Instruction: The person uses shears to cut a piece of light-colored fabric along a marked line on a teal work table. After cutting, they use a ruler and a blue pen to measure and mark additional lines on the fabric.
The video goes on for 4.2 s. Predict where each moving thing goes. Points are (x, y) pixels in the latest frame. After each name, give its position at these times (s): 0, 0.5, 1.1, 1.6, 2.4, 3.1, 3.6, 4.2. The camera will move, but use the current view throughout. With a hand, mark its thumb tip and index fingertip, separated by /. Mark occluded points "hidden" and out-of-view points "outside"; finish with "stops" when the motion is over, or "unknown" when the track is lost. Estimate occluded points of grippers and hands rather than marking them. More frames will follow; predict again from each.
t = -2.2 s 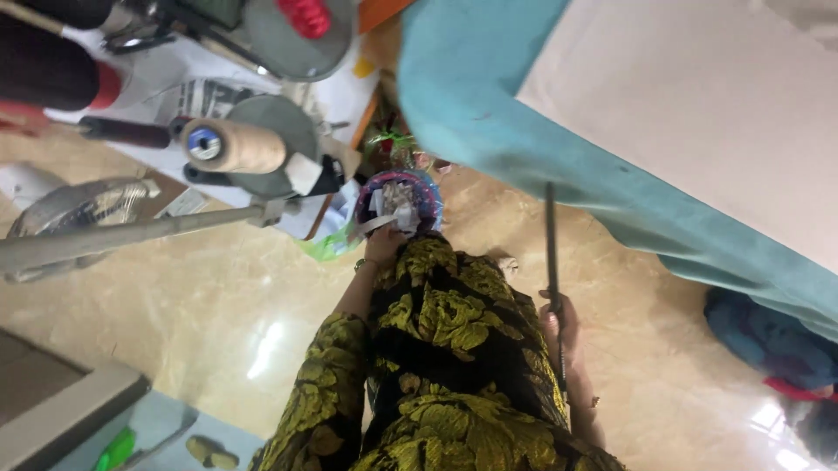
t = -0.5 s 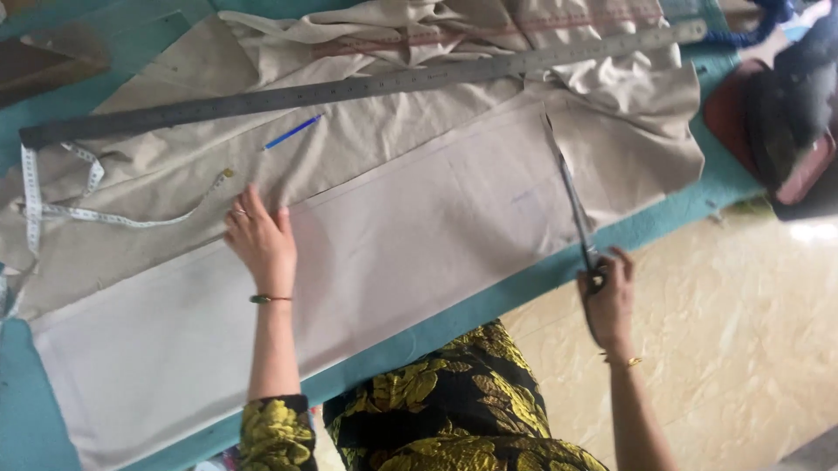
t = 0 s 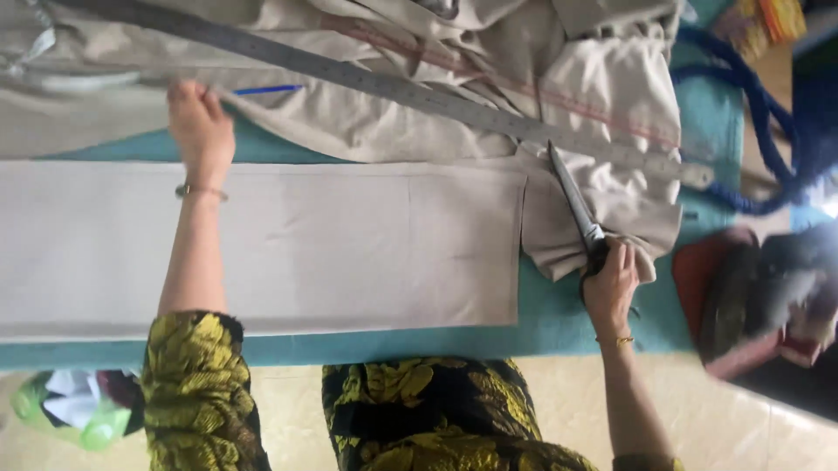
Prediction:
large black shears: (585, 222) (589, 30) (649, 41) (655, 217) (631, 183) (603, 191) (592, 184) (590, 180)
large crumpled beige fabric: (432, 85) (459, 50) (572, 70) stops
right hand: (598, 260)/(606, 240) (626, 75)/(624, 43) (649, 87)/(647, 54) (652, 256)/(650, 224) (664, 192)/(624, 191) (621, 201)/(592, 198) (605, 200)/(585, 189) (598, 195)/(584, 185)

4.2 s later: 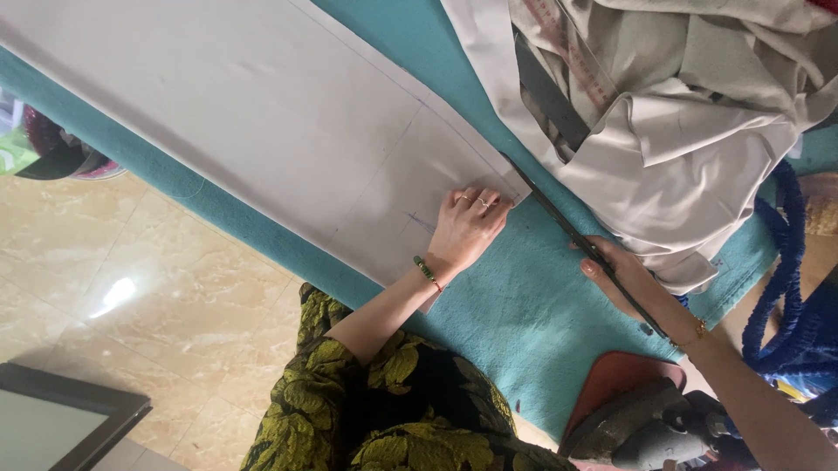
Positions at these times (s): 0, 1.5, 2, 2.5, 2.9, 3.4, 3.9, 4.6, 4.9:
large black shears: (581, 242) (528, 171) (539, 166) (543, 145) (560, 169) (555, 183) stops
clear ruler with red markings: (571, 55) (571, 55) (571, 55) (571, 55) (571, 55) (571, 55) (484, 49) (338, 38) (170, 126)
left hand: (498, 204)/(503, 210) (498, 211)/(501, 217) (506, 214)/(507, 208) (495, 353)/(519, 312) (458, 345)/(480, 321) (386, 326)/(413, 294) (192, 152)/(190, 130) (172, 118)/(165, 88) (177, 128)/(174, 104)
right hand: (578, 260)/(573, 244) (526, 185)/(518, 171) (515, 184)/(533, 158) (544, 199)/(562, 144) (569, 228)/(585, 183) (560, 151)/(571, 124) (593, 42)/(614, 28) (347, 46)/(335, 6) (194, 133)/(229, 132)

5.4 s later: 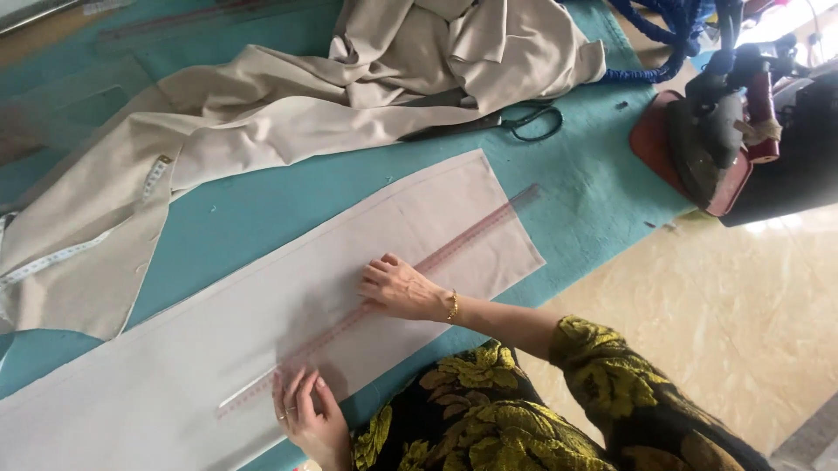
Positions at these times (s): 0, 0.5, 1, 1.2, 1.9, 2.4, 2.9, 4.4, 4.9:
large crumpled beige fabric: (301, 98) (301, 98) (301, 98) (301, 98) (301, 98) (301, 98) (229, 155) (285, 166) (285, 166)
clear ruler with red markings: (380, 301) (400, 271) (361, 253) (351, 252) (353, 302) (374, 299) (374, 299) (374, 299) (389, 291)
blue pen: hidden hidden hidden hidden hidden hidden (217, 166) (428, 314) (473, 302)
left hand: (315, 379)/(315, 374) (317, 374)/(313, 371) (308, 375)/(307, 374) (303, 379)/(305, 380) outside outside outside unknown
right hand: (358, 309)/(364, 291) (363, 299)/(361, 290) (359, 276)/(359, 267) (356, 269)/(362, 260) (243, 367)/(238, 346) (166, 234)/(95, 225) (237, 289)/(230, 277) (420, 317)/(421, 311) (469, 308)/(466, 295)

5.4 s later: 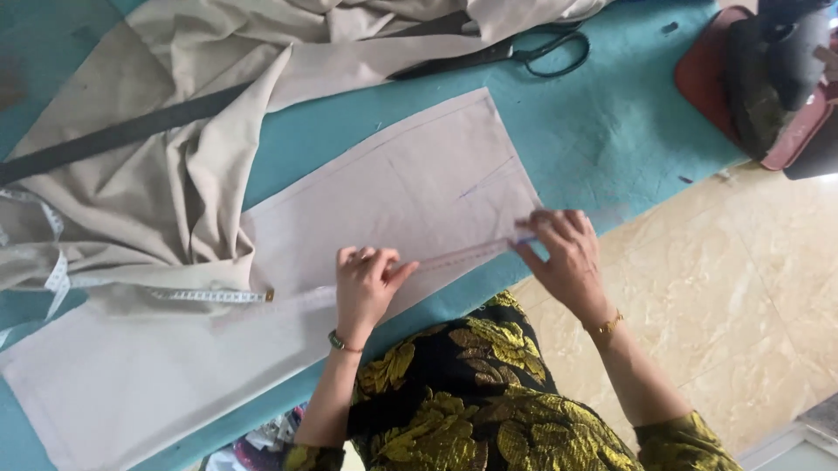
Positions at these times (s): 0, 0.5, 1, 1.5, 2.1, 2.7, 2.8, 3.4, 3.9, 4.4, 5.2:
long light fabric panel: (275, 314) (275, 314) (275, 314) (275, 314) (287, 279) stops
clear ruler with red markings: (426, 266) (457, 218) (460, 230) (464, 229) (463, 219) stops
blue pen: (524, 241) (526, 301) (527, 320) (532, 289) (537, 199) (493, 218) (473, 231) (482, 228) (538, 220) (532, 215) (465, 253)
left hand: (420, 263)/(397, 264) (453, 211)/(442, 182) (456, 215)/(443, 174) (471, 223)/(444, 173) (470, 225)/(443, 175) (447, 205)/(468, 162) (450, 192)/(492, 161) (450, 199)/(458, 199) (458, 200)/(440, 171) (462, 208)/(436, 167) (458, 187)/(490, 166)
right hand: (512, 243)/(514, 221) (505, 297)/(519, 285) (509, 305)/(503, 303) (513, 287)/(522, 281) (521, 206)/(538, 187) (484, 226)/(486, 212) (467, 239)/(465, 225) (459, 254)/(469, 212) (520, 217)/(528, 209) (510, 216)/(523, 204) (459, 260)/(454, 249)

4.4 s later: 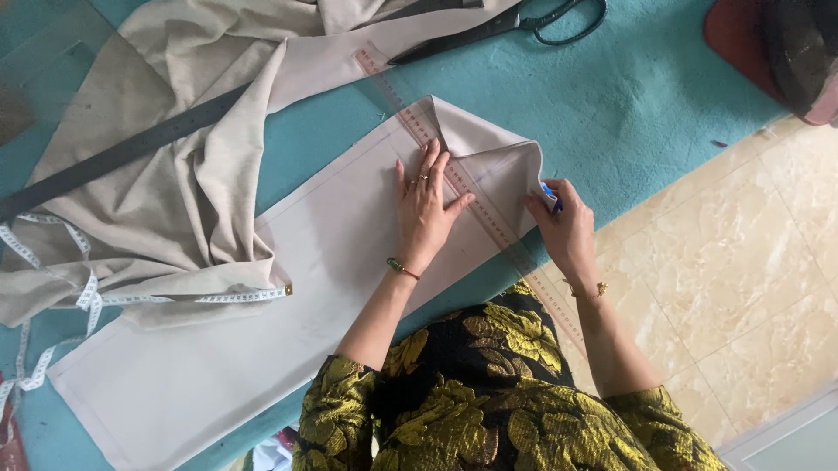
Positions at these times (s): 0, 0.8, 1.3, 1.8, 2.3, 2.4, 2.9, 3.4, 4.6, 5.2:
long light fabric panel: (308, 277) (306, 279) (307, 278) (307, 280) (307, 283) (307, 284) (305, 274) (305, 282) (305, 303) (305, 303)
clear ruler with red markings: (477, 205) (477, 205) (477, 205) (477, 205) (477, 205) (477, 205) (477, 205) (553, 217) (456, 223) (453, 212)
blue pen: (551, 196) (483, 243) (561, 178) (520, 150) (512, 149) (512, 147) (575, 263) (627, 278) (573, 151) (577, 143)
left hand: (477, 194)/(446, 153) (471, 172)/(504, 149) (470, 180)/(464, 186) (471, 185)/(464, 191) (468, 184)/(465, 190) (468, 185)/(464, 190) (485, 171)/(488, 163) (530, 174)/(532, 138) (478, 217)/(481, 195) (470, 206)/(477, 190)
right hand: (528, 199)/(542, 185) (477, 250)/(471, 241) (572, 158)/(532, 170) (505, 143)/(503, 157) (497, 145)/(495, 161) (495, 144)/(494, 160) (572, 269)/(564, 263) (607, 277)/(607, 271) (544, 169)/(549, 134) (549, 156)/(555, 121)

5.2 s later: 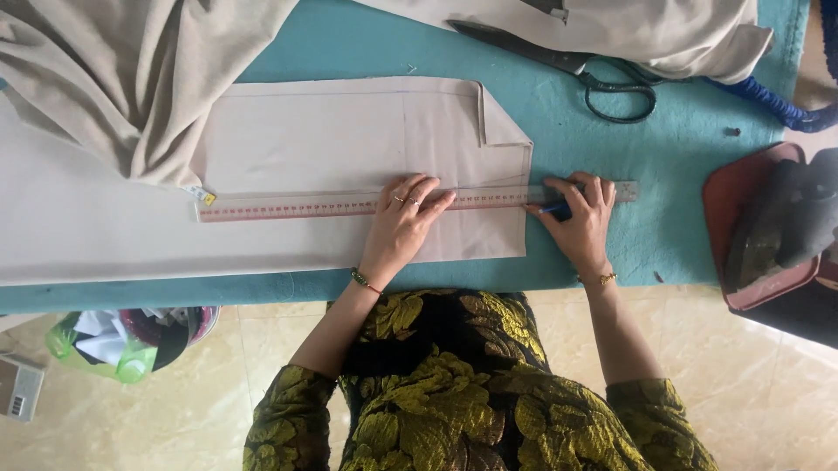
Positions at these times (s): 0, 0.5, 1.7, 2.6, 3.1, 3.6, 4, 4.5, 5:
clear ruler with red markings: (419, 201) (421, 199) (427, 200) (440, 174) (471, 133) (458, 133) (453, 169) stops
blue pen: (555, 208) (552, 205) (557, 200) (566, 177) (598, 167) (590, 160) (573, 168) (565, 161) (554, 156)
left hand: (436, 204)/(451, 195) (438, 207)/(451, 196) (526, 244)/(521, 243) (493, 258)/(504, 228) (490, 223)/(494, 191) (505, 262)/(523, 223) (463, 221)/(467, 181) (465, 236)/(453, 184) (461, 223)/(439, 170)
right hand: (527, 205)/(551, 178) (527, 204)/(550, 179) (536, 200)/(548, 192) (545, 181)/(563, 165) (564, 163)/(590, 155) (560, 159)/(582, 151) (549, 162)/(569, 154) (538, 158)/(565, 156) (529, 148)/(558, 150)

